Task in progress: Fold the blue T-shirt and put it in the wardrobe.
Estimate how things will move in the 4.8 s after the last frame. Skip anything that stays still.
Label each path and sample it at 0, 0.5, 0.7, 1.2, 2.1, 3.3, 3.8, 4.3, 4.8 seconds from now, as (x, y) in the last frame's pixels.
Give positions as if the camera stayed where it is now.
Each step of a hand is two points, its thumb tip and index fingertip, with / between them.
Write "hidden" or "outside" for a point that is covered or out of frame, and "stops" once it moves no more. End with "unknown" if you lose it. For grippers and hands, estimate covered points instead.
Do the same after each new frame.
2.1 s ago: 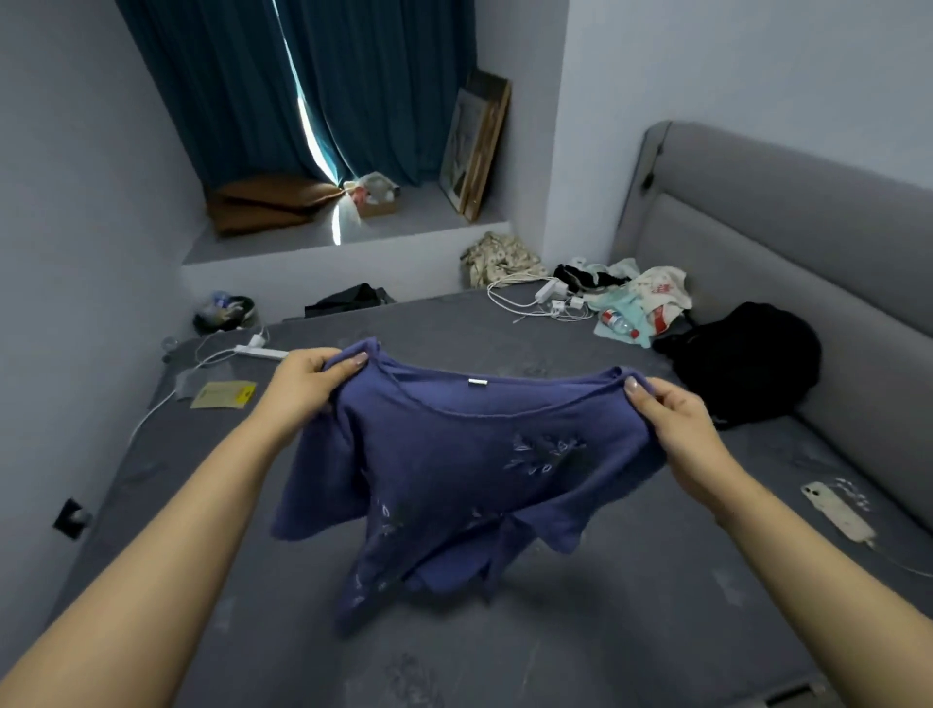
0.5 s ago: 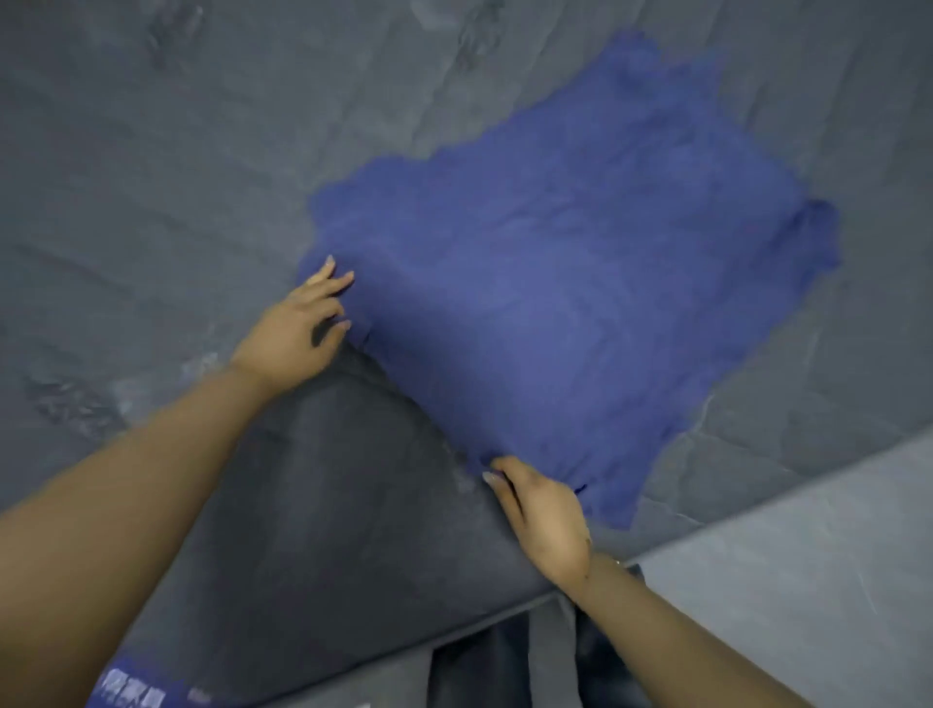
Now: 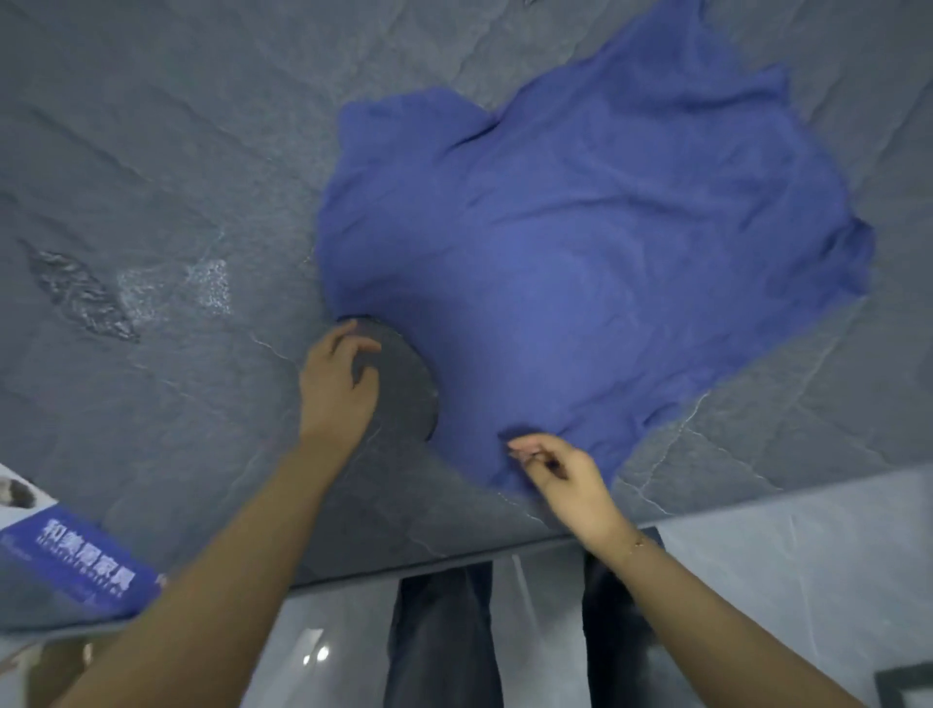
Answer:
blue T-shirt with leaf embroidery: (576, 255) (599, 254) (607, 245) (601, 256) (619, 192) (625, 287) (624, 292) (620, 295) (608, 295)
left hand: (361, 376)/(374, 353) (550, 466)/(535, 486) (577, 438)/(571, 438) (590, 494)/(596, 504) (488, 326)/(506, 330) (497, 518)/(490, 522) (465, 521)/(470, 532) (475, 463)/(449, 453) (507, 367)/(508, 384)
right hand: (527, 463)/(509, 448) (753, 366)/(735, 370) (766, 304)/(741, 305) (851, 278)/(834, 282) (818, 174)/(806, 195) (860, 337)/(848, 329) (806, 336)/(806, 301) (710, 340)/(704, 328) (598, 397)/(617, 401)

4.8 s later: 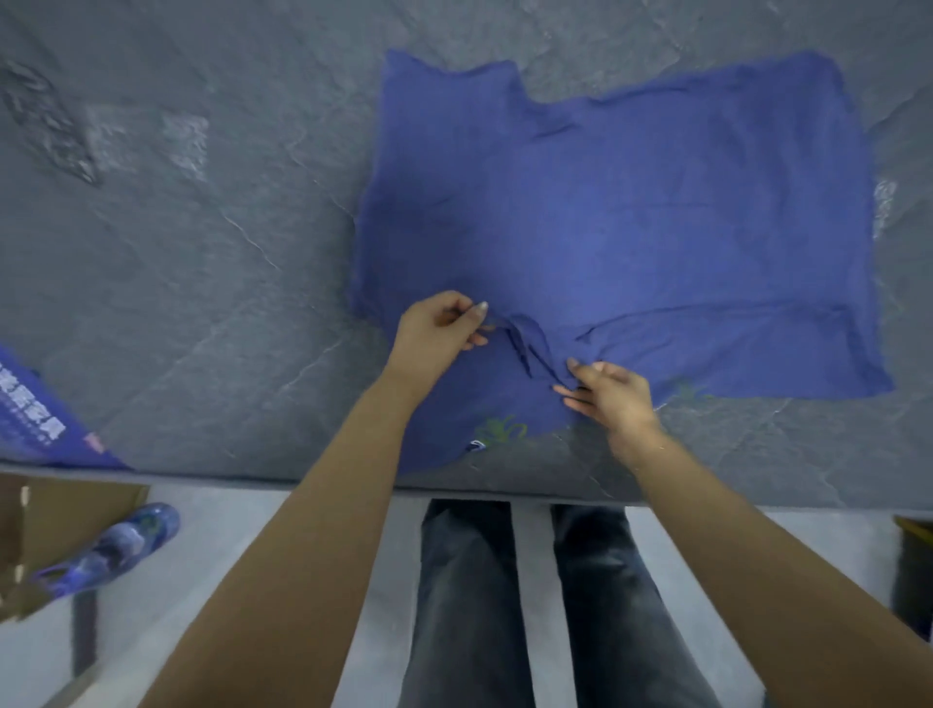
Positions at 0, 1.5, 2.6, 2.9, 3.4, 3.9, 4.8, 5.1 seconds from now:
blue T-shirt with leaf embroidery: (605, 255) (631, 258) (658, 307) (639, 311) (622, 315) (621, 303) (628, 315) (627, 316)
left hand: (480, 307)/(476, 324) (588, 117)/(566, 79) (651, 277)/(652, 241) (650, 280)/(646, 228) (516, 186)/(481, 159) (482, 254)/(471, 273) (476, 358)/(481, 291) (497, 328)/(517, 277)
right hand: (568, 364)/(586, 371) (764, 97)/(766, 41) (742, 281)/(730, 238) (779, 249)/(802, 203) (590, 281)/(607, 281) (568, 308)/(579, 271) (609, 357)/(599, 299) (693, 341)/(702, 277)

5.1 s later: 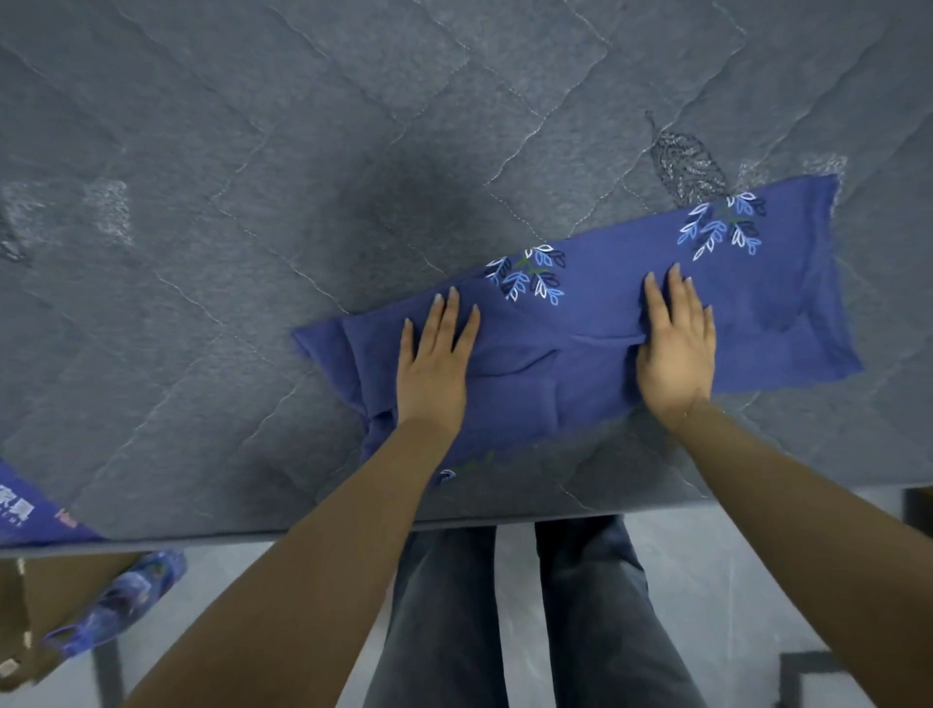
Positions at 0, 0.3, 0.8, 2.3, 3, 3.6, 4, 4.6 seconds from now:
blue T-shirt with leaf embroidery: (583, 328) (585, 338) (599, 337) (670, 335) (489, 366) (468, 375) (467, 405) (526, 369)
left hand: (453, 355)/(467, 302) (435, 365)/(474, 328) (591, 349)/(606, 307) (825, 233)/(819, 228) (377, 315)/(420, 302) (379, 348)/(373, 323) (368, 379)/(401, 380) (432, 340)/(431, 326)
right hand: (655, 345)/(656, 279) (738, 363)/(714, 299) (691, 356)/(688, 307) (829, 353)/(821, 345) (473, 480)/(470, 468) (411, 507)/(394, 448) (525, 467)/(515, 487) (625, 391)/(627, 396)

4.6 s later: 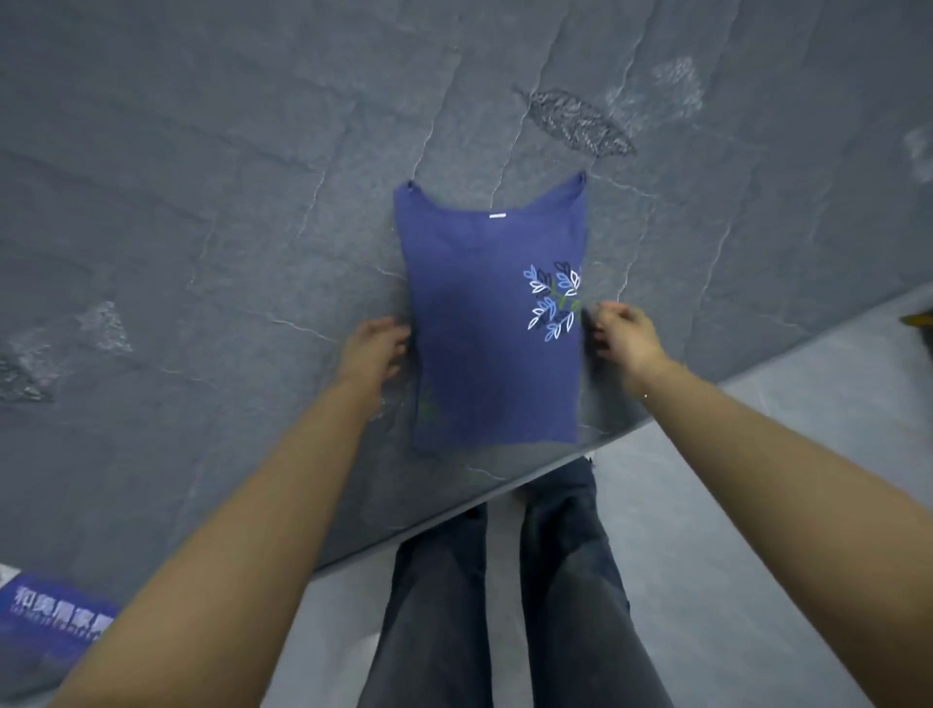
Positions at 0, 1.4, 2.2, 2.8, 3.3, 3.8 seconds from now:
blue T-shirt with leaf embroidery: (496, 324) (491, 334) outside hidden hidden hidden
left hand: (406, 330)/(402, 320) (460, 256)/(465, 266) outside unknown
right hand: (588, 311)/(590, 313) (536, 251)/(526, 253) outside unknown

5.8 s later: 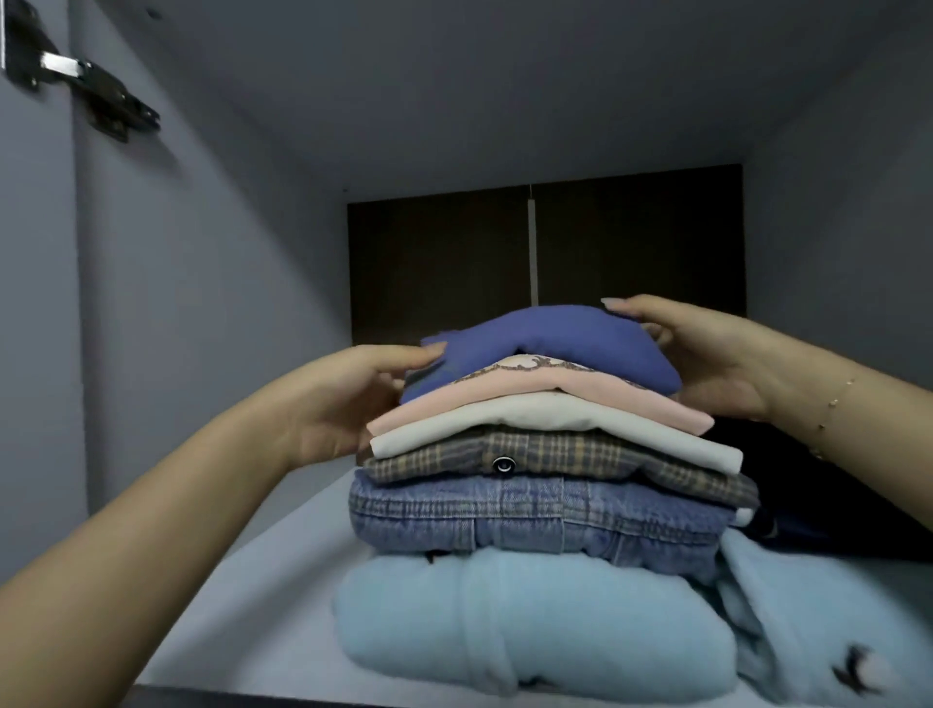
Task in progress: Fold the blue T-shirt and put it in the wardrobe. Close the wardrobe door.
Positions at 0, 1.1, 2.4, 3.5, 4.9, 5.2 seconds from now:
blue T-shirt with leaf embroidery: (547, 343) (526, 348) stops
plain white wardrobe door: (36, 336) (36, 336) (36, 336) (36, 336) outside outside
left hand: (447, 359)/(470, 371) (452, 335)/(462, 351) outside unknown
right hand: (599, 312)/(584, 340) (582, 354)/(576, 350) outside unknown

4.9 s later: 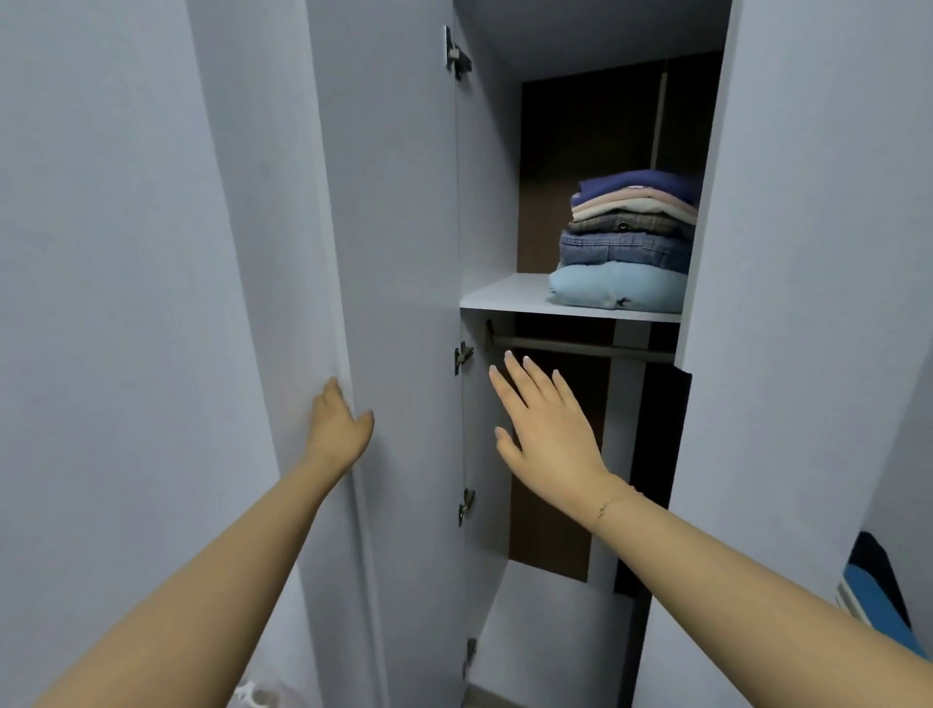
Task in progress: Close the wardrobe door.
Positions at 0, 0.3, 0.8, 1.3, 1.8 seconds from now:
white wardrobe door with black handle: (795, 336) (795, 336) (770, 339) (788, 282) (782, 286)
plain white wardrobe door: (401, 336) (417, 345) (507, 335) (519, 287) (501, 286)
left hand: (370, 415)/(340, 393) (420, 436)/(391, 406) (554, 449)/(552, 371) (614, 417)/(610, 332) (606, 397)/(620, 321)
right hand: (498, 421)/(495, 362) (519, 428)/(519, 373) (646, 422)/(653, 369) (661, 398)/(674, 330) (655, 391)/(664, 335)

